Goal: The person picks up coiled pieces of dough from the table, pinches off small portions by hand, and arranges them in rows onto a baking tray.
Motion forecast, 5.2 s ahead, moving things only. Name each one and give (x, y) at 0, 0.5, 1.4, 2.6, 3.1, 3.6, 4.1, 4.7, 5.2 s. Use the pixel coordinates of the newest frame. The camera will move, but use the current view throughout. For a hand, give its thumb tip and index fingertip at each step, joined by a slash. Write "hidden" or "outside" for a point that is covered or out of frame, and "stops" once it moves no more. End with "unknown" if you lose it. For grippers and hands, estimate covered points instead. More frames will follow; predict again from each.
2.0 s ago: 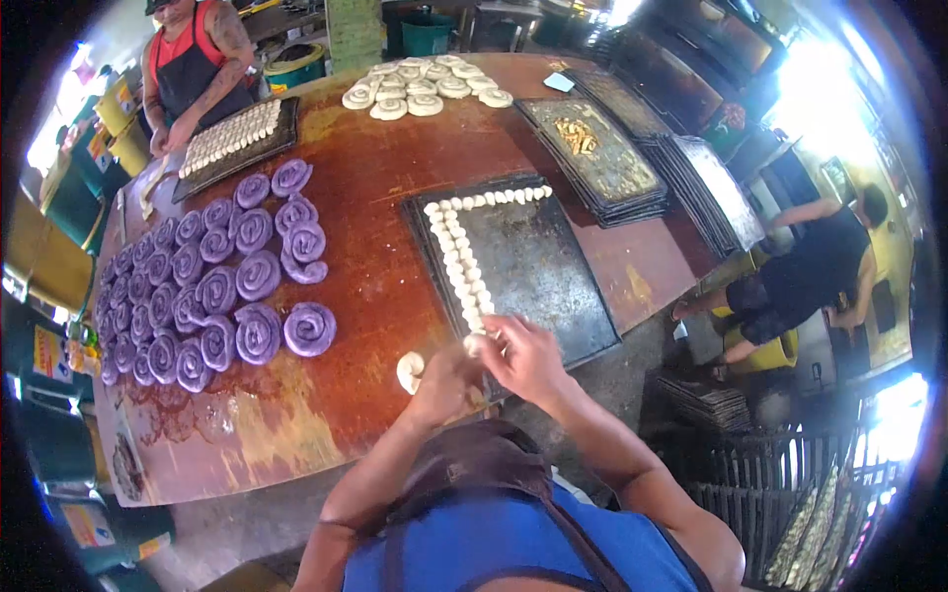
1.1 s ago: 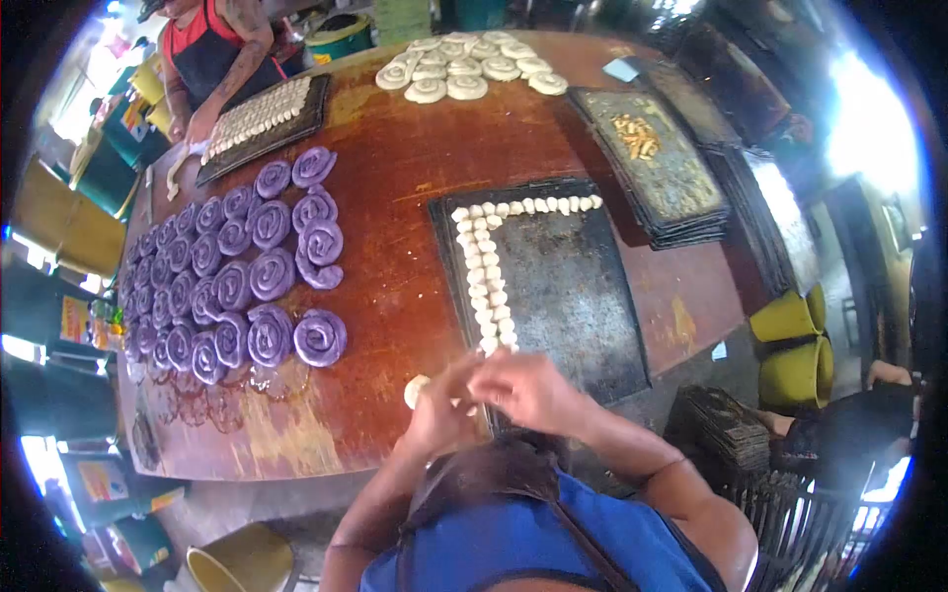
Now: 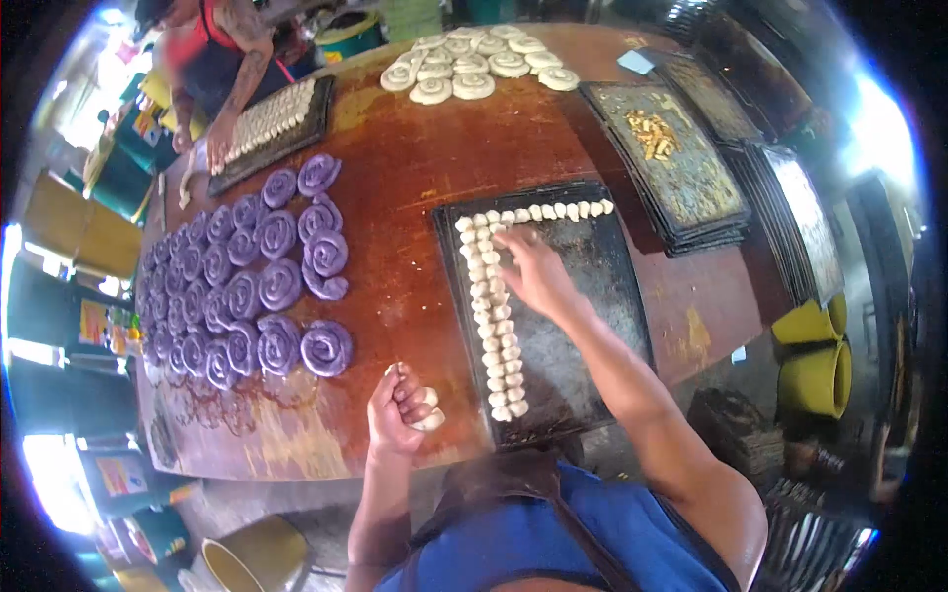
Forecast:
white dough rope: (427, 411) (384, 432) (400, 468) (457, 365) (426, 410) (478, 387) (458, 405) (449, 379) (483, 393)
left hand: (394, 367)/(403, 371) (228, 399)/(234, 398) (464, 459)/(451, 420) (433, 353)/(456, 346) (487, 397)/(493, 382) (476, 359)/(482, 358) (505, 417)/(503, 374) (426, 351)/(438, 344) (502, 409)/(499, 355)
right hand: (498, 271)/(501, 248) (468, 444)/(465, 419) (442, 474)/(434, 457) (504, 257)/(498, 237) (484, 409)/(481, 397) (516, 276)/(520, 272) (493, 445)/(479, 405) (527, 323)/(534, 324) (505, 409)/(503, 368)

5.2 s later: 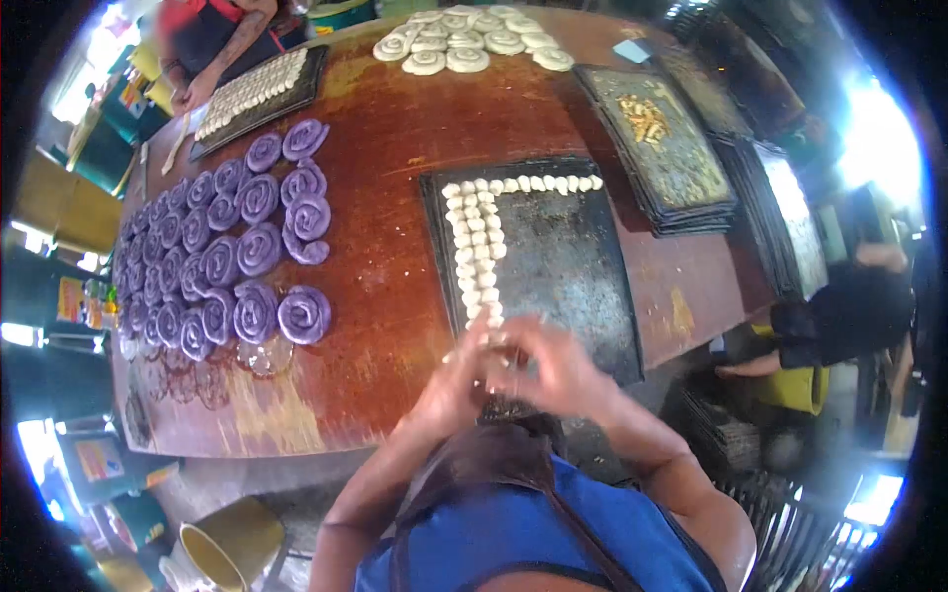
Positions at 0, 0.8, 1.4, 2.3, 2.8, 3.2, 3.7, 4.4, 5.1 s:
white dough rope: (471, 355) (473, 356) (476, 392) (443, 351) (483, 462) (498, 425) (486, 467) (494, 434) (493, 446)
left hand: (489, 375)/(490, 314) (481, 340)/(483, 346) (508, 379)/(519, 371) (452, 355)/(445, 330) (523, 418)/(532, 406) (493, 378)/(500, 376) (496, 435)/(503, 403) (494, 396)/(497, 398) (500, 425)/(514, 422)
right hand: (494, 371)/(493, 328) (503, 268)/(509, 265) (509, 379)/(509, 360) (504, 317)/(512, 292) (512, 391)/(514, 378) (505, 292)/(511, 287) (483, 459)/(485, 445) (511, 305)/(514, 299) (508, 438)/(504, 412)

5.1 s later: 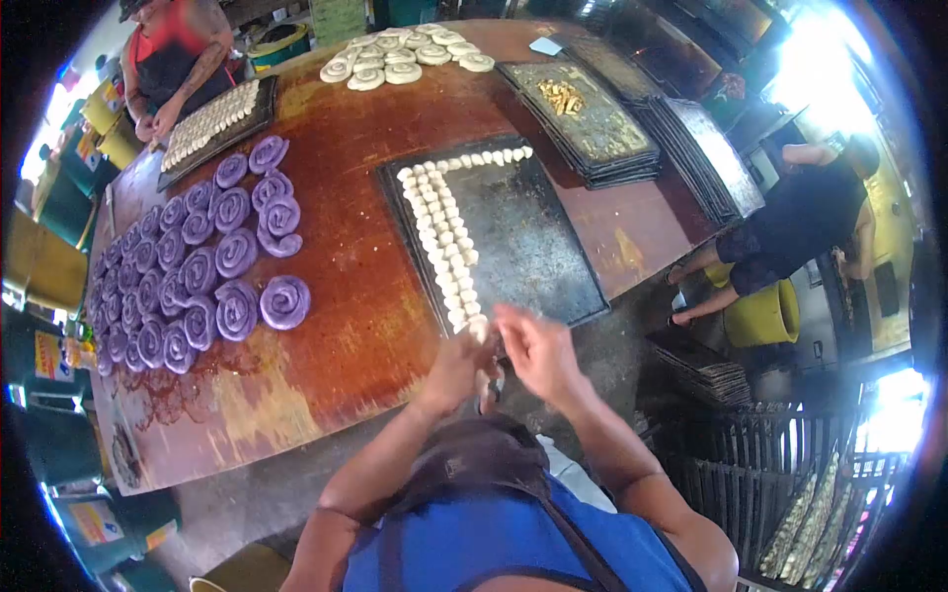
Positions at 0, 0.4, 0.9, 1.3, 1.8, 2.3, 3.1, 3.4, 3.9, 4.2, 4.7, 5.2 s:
white dough rope: (483, 363) (431, 291) (496, 370) (451, 341) (409, 313) (484, 349) (390, 345) (385, 290) (381, 260) (360, 287) (324, 334) (291, 383)
white dough coil: (403, 73) (403, 73) (403, 73) (403, 73) (403, 73) (403, 73) (403, 73) (403, 73) (403, 73) (403, 73) (360, 49) (382, 341)
left hand: (485, 336)/(497, 336) (443, 291)/(451, 296) (488, 354)/(490, 319) (501, 363)/(502, 354) (428, 309)/(434, 307) (500, 361)/(506, 356) (397, 342)/(408, 343) (388, 285)/(401, 287) (385, 263)/(379, 261) (384, 268)/(378, 260) (383, 265)/(376, 259) (293, 377)/(302, 373)
right hand: (495, 345)/(485, 318) (487, 275)/(488, 270) (492, 384)/(488, 364) (484, 330)/(488, 320) (476, 277)/(480, 262) (493, 368)/(490, 346) (476, 285)/(481, 273) (525, 254)/(528, 235) (438, 62)/(440, 74) (419, 56)/(415, 62) (360, 52)/(359, 39) (358, 307)/(356, 296)

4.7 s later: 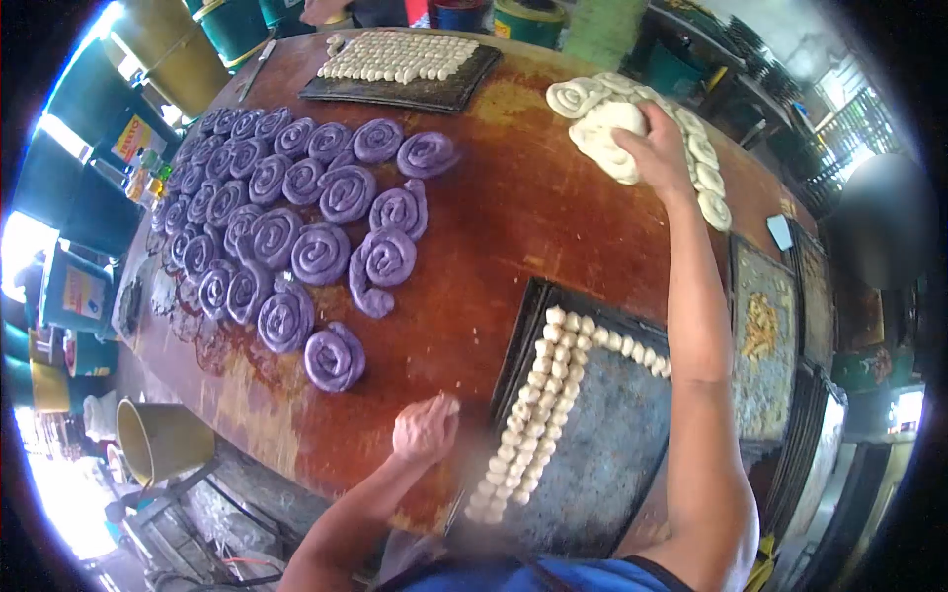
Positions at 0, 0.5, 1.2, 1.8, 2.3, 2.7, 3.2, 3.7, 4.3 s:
white dough rope: (348, 432) (291, 441) hidden hidden hidden hidden hidden hidden hidden
white dough coil: (616, 130) (393, 491) (441, 506) (382, 537) (393, 526) (415, 511) (392, 511) (413, 518) (387, 527)
left hand: (452, 415)/(450, 405) (296, 440)/(307, 441) (410, 519)/(411, 498) outside outside (452, 570)/(454, 574) (436, 583)/(460, 564) (449, 559)/(456, 562) outside/(453, 576)
right hand: (613, 132)/(622, 108) (390, 458)/(398, 441) (530, 539)/(532, 526) outside outside (514, 520)/(522, 511) outside/(443, 591) (501, 569)/(505, 572) outside

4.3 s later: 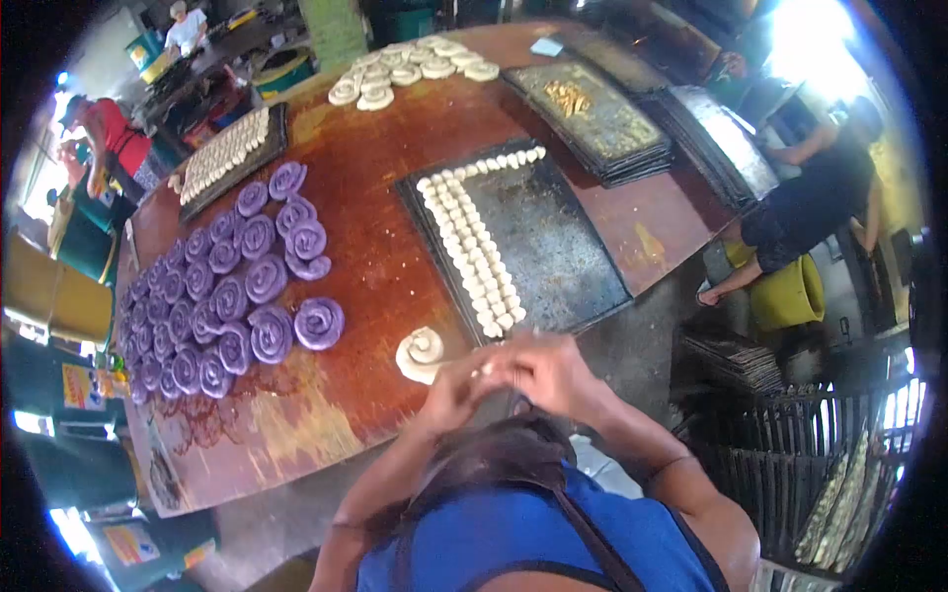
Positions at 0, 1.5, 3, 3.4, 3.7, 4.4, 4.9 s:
white dough coil: (424, 355) (418, 345) (429, 322) (423, 314) (421, 330) (461, 306) (426, 334)
left hand: (496, 375)/(496, 340) (471, 305)/(484, 297) (417, 254)/(422, 260) (455, 270)/(442, 255) (480, 300)/(483, 286) (440, 260)/(454, 259) (500, 287)/(512, 290)
right hand: (491, 392)/(481, 368) (460, 277)/(471, 267) (483, 206)/(490, 209) (475, 241)/(476, 230) (476, 297)/(469, 285) (475, 203)/(476, 195) (499, 279)/(496, 264)

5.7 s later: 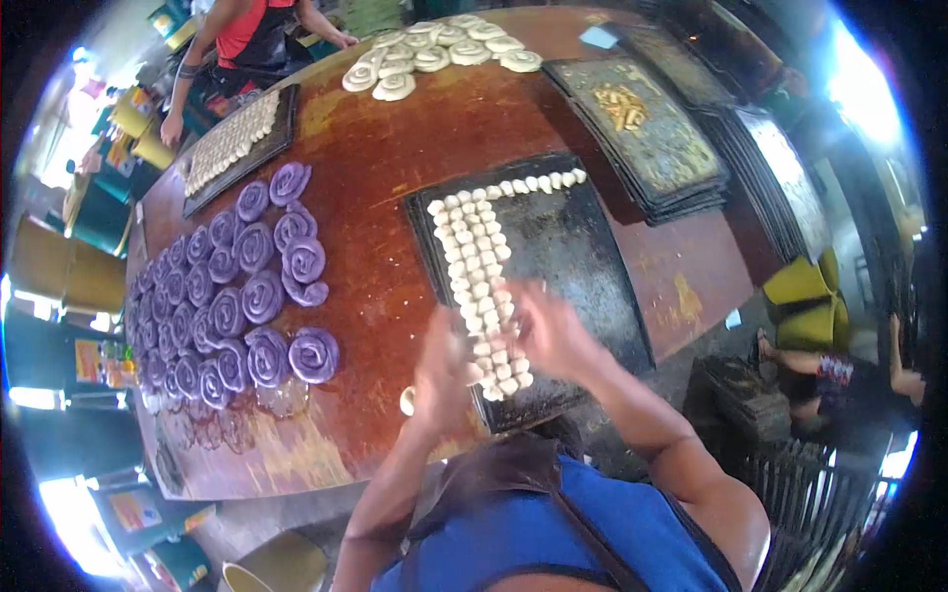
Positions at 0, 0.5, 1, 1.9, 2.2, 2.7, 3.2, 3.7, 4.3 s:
white dough coil: (412, 400) (413, 424) (466, 395) (454, 404) (467, 399) (411, 436) (452, 386) (427, 434) (456, 424)
left hand: (473, 342)/(463, 318) (514, 405)/(522, 383) (471, 369)/(480, 369) (453, 370)/(459, 366) (458, 370)/(472, 366) (500, 420)/(515, 429) (437, 375)/(460, 374) (509, 458)/(516, 415) (417, 380)/(432, 377)
right hand: (495, 336)/(499, 301) (487, 372)/(501, 366) (502, 265)/(505, 247) (527, 361)/(529, 358) (510, 278)/(512, 269) (497, 437)/(493, 409) (534, 313)/(537, 306) (506, 486)/(493, 452) (533, 395)/(536, 390)

